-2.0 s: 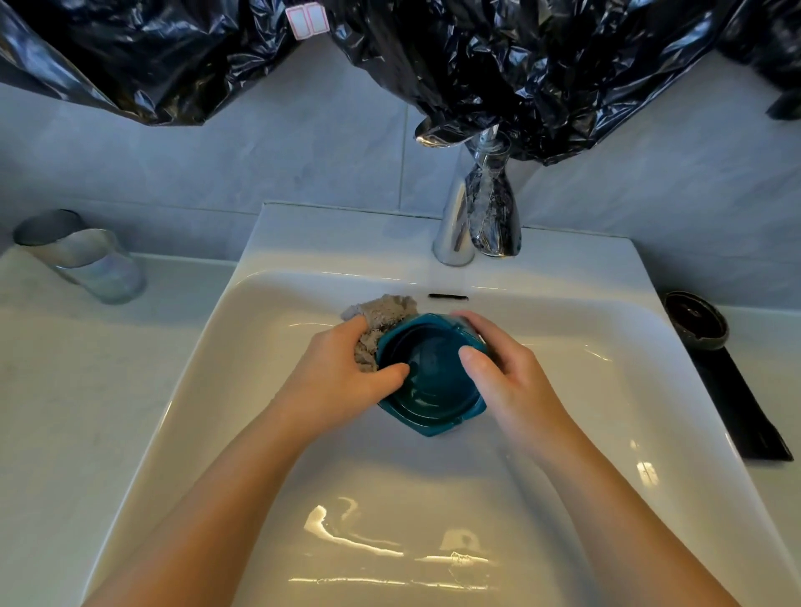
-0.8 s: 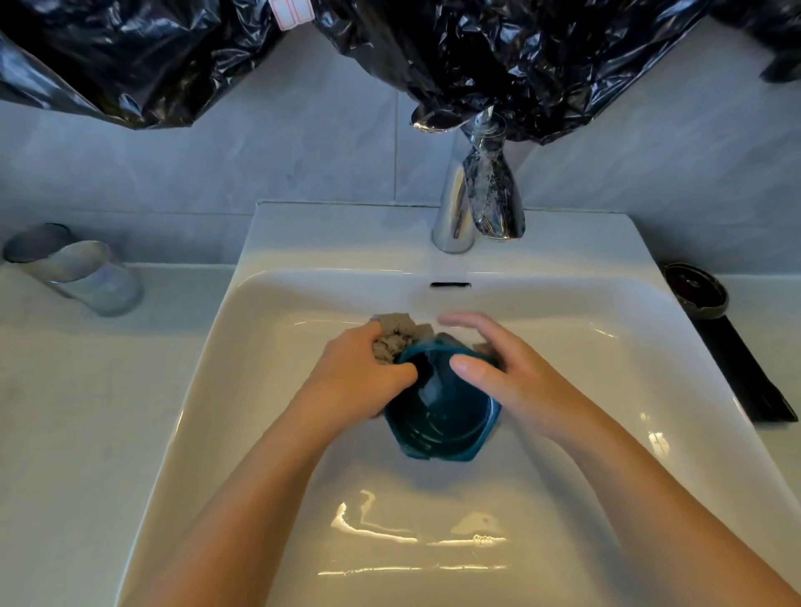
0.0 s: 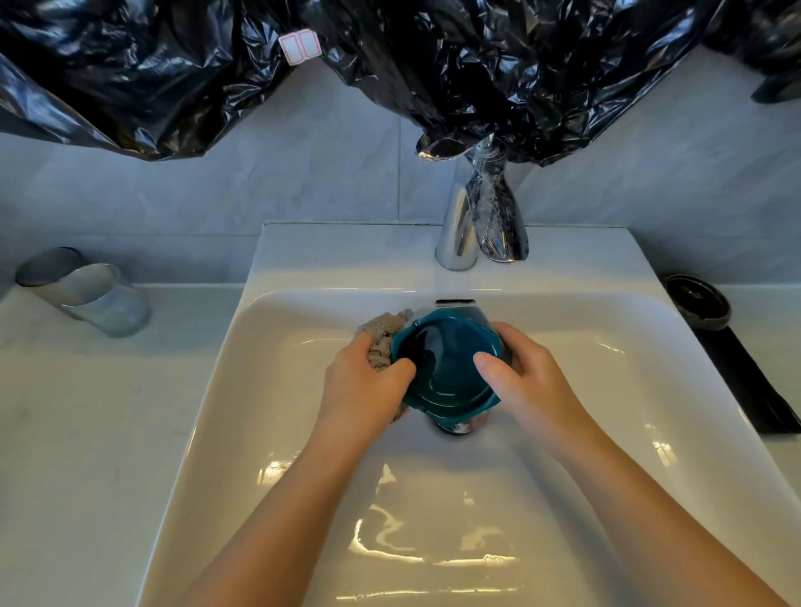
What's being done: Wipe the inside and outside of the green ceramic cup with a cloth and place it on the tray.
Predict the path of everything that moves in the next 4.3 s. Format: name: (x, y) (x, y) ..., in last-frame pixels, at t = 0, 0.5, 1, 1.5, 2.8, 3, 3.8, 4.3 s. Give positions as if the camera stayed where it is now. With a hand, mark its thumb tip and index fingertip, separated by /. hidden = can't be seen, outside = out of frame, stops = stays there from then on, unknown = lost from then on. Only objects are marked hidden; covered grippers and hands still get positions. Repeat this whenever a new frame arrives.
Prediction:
green ceramic cup: (449, 367) (444, 413) (451, 361) (437, 428) (469, 355) (457, 366) (467, 354) (439, 380)
gray-brown cloth: (383, 335) (421, 338) (387, 335) (430, 351) (400, 337) (412, 309) (377, 371) (395, 365)
left hand: (406, 362)/(407, 338) (420, 378)/(429, 354) (412, 357)/(408, 341) (423, 392)/(435, 366) (386, 313)/(410, 339) (408, 337)/(439, 295) (382, 345)/(370, 374) (371, 298)/(385, 313)
right hand: (475, 354)/(459, 337) (459, 401)/(438, 371) (469, 363)/(458, 340) (439, 422)/(432, 391) (478, 337)/(453, 328) (466, 344)/(429, 336) (491, 338)/(440, 322) (446, 367)/(408, 340)

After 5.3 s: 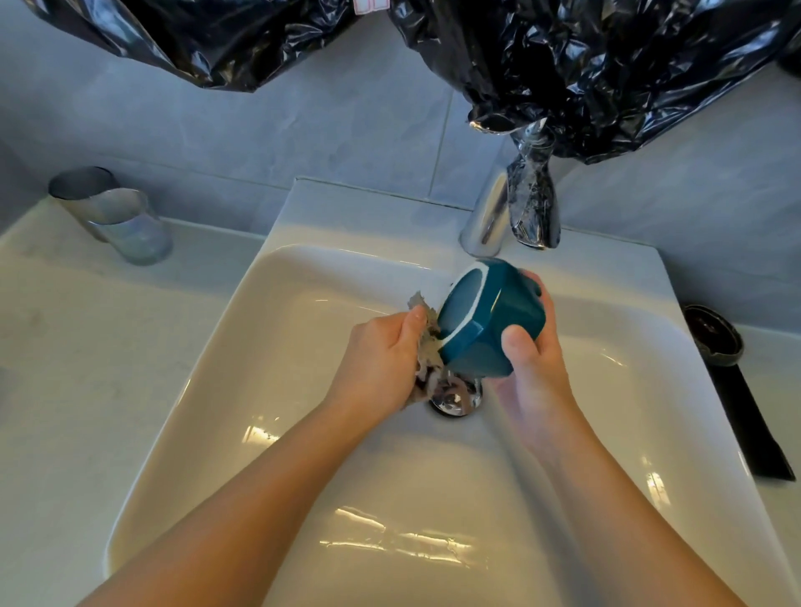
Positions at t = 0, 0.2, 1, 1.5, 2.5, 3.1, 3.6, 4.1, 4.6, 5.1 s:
green ceramic cup: (491, 318) (489, 318) (451, 353) (501, 326) (493, 327) (493, 333) (493, 334) (474, 346) (406, 343) (380, 376)
gray-brown cloth: (425, 352) (428, 372) (427, 310) (483, 321) (437, 351) (442, 373) (445, 372) (300, 333) (207, 314) (351, 295)
left hand: (415, 298)/(410, 355) (424, 308)/(419, 358) (423, 287)/(422, 317) (473, 342)/(479, 316) (442, 310)/(437, 335) (450, 306)/(444, 334) (450, 308)/(439, 337) (313, 256)/(319, 282) (202, 227)/(215, 248) (331, 285)/(386, 290)
right hand: (478, 329)/(495, 272) (471, 350)/(512, 275) (452, 350)/(447, 301) (528, 307)/(469, 305) (505, 312)/(481, 297) (503, 315)/(474, 309) (510, 315)/(474, 311) (536, 330)/(445, 321) (471, 327)/(397, 313) (388, 337)/(369, 325)

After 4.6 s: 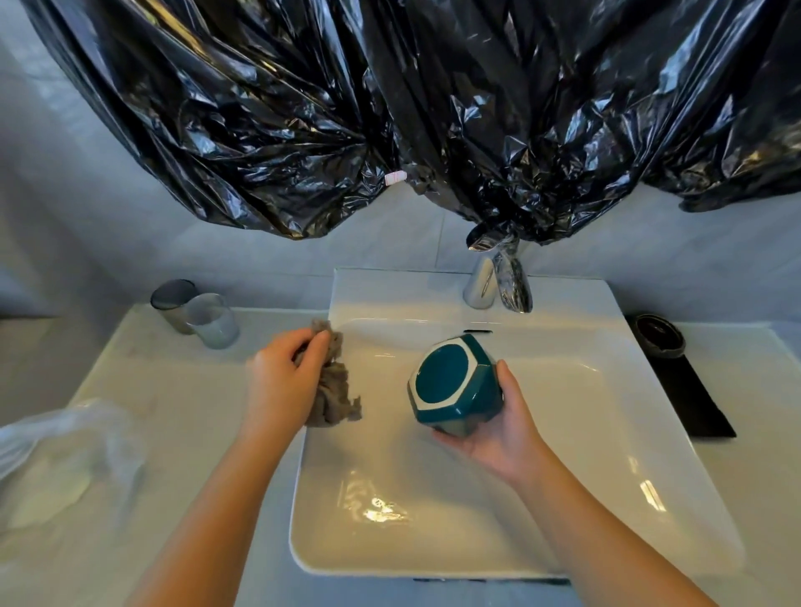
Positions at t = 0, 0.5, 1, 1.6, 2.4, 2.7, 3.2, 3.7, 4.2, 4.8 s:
green ceramic cup: (454, 384) (440, 406) (440, 428) (454, 408) (446, 382) (455, 390) (455, 401) (463, 388) (452, 396) (448, 400)
gray-brown cloth: (330, 384) (416, 360) (447, 374) (414, 394) (410, 435) (393, 404) (434, 375) (349, 392) (285, 428) (262, 430)
left hand: (321, 333)/(328, 343) (407, 357)/(434, 352) (430, 368)/(449, 373) (404, 342)/(433, 361) (400, 387)/(420, 403) (370, 354)/(396, 373) (421, 370)/(439, 384) (336, 350)/(343, 359) (279, 405)/(273, 399) (323, 389)/(337, 374)
right hand: (493, 372)/(441, 365) (446, 383)/(423, 375) (443, 382)/(411, 395) (457, 396)/(448, 365) (426, 424)/(442, 355) (447, 385)/(464, 347) (458, 388)/(456, 366) (503, 371)/(449, 371) (484, 373)/(435, 380) (478, 380)/(436, 383)

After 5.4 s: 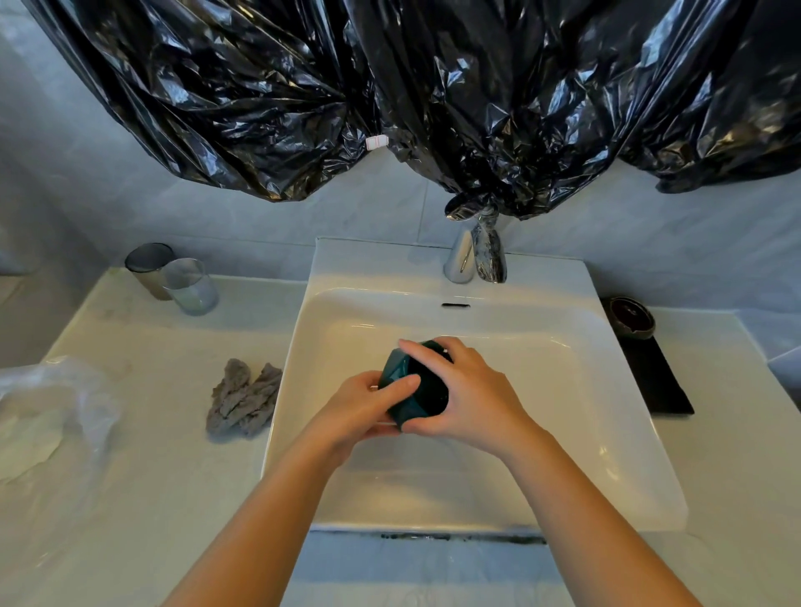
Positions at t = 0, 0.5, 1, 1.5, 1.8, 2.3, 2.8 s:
green ceramic cup: (416, 382) (425, 383) (514, 375) (692, 350) (716, 336) (666, 362) (645, 371)
left hand: (418, 379)/(412, 383) (397, 385)/(414, 384) (490, 374)/(474, 363) (684, 350)/(647, 338) (710, 344)/(719, 334) (659, 364)/(653, 358) (630, 365)/(615, 360)
right hand: (399, 421)/(397, 337) (455, 381)/(446, 368) (547, 371)/(544, 361) (729, 348)/(710, 339) (746, 337)/(727, 331) (690, 369)/(679, 370) (666, 379)/(665, 394)

